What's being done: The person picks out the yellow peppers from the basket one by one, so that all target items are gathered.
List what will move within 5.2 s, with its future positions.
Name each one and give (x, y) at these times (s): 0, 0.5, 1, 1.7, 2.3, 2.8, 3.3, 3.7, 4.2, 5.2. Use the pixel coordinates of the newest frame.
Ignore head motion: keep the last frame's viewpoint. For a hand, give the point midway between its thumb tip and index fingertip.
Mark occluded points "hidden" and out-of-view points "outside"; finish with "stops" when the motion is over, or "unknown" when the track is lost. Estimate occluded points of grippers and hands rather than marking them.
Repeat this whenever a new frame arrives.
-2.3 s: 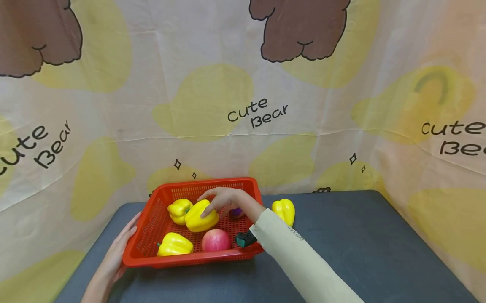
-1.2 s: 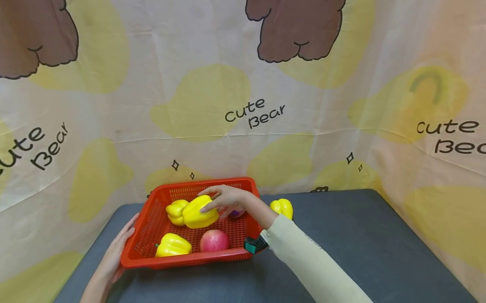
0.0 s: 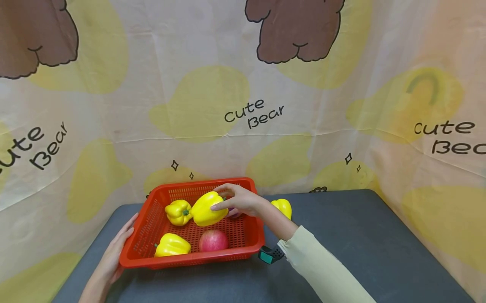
yellow bell pepper: (209, 209) (213, 207) (219, 206) (229, 208) (237, 208) (245, 208) (250, 208) (256, 207) (261, 208) (270, 209)
right hand: (210, 200) (215, 199) (221, 199) (230, 196) (240, 197) (248, 197) (254, 196) (259, 196) (265, 195) (274, 199)

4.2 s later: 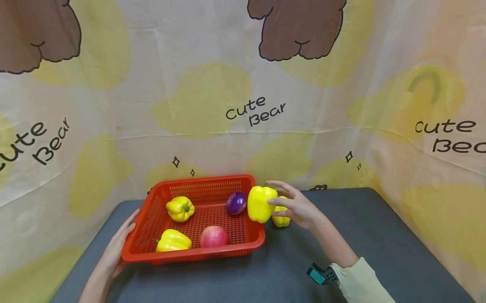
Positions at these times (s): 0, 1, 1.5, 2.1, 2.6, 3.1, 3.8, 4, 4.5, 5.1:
yellow bell pepper: (262, 205) (271, 206) (276, 207) (279, 209) (283, 209) (289, 210) (294, 209) (294, 210) (296, 210) (300, 208)
right hand: (265, 192) (274, 196) (279, 195) (284, 197) (287, 197) (291, 197) (294, 202) (295, 202) (297, 203) (302, 201)

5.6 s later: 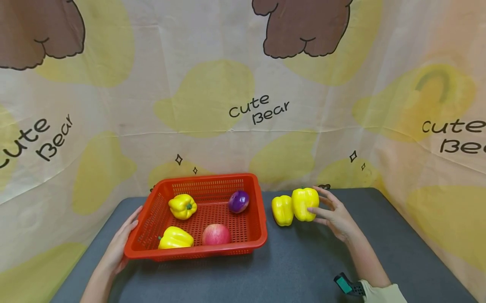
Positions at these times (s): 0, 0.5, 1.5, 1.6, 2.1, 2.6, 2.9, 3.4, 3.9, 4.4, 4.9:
yellow bell pepper: (305, 205) (308, 204) (310, 204) (310, 204) (311, 206) (313, 208) stops
right hand: (308, 197) (312, 198) (315, 198) (315, 198) (316, 200) (317, 202) (317, 203) stops

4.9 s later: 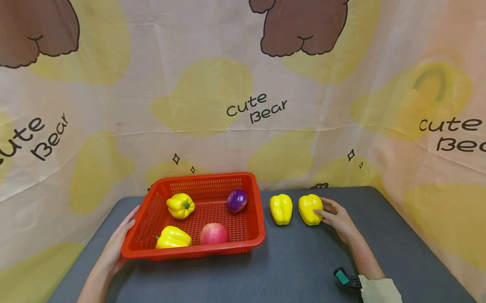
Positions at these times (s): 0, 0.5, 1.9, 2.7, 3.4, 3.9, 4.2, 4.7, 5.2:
right hand: (315, 205) (315, 204) (327, 196) (323, 191) (316, 189) (313, 189) (309, 189) (303, 192) (294, 192)

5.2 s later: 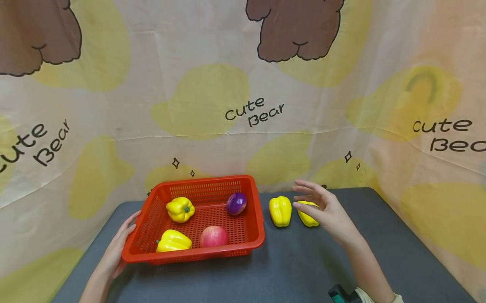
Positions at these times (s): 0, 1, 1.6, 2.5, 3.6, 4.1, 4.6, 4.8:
right hand: (292, 194) (265, 186) (239, 189) (208, 195) (189, 205) (182, 209) (172, 216) (170, 219)

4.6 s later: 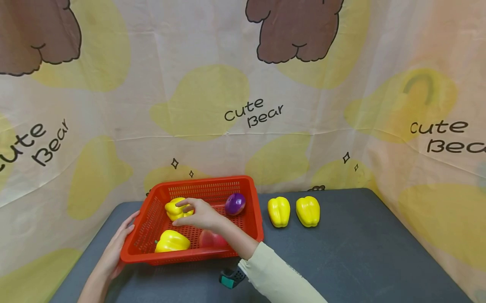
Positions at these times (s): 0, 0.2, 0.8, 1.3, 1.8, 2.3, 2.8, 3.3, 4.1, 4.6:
right hand: (171, 217) (169, 219) (165, 227) (162, 232) (161, 236) (162, 240) (163, 238) (163, 238) (162, 235) (163, 231)

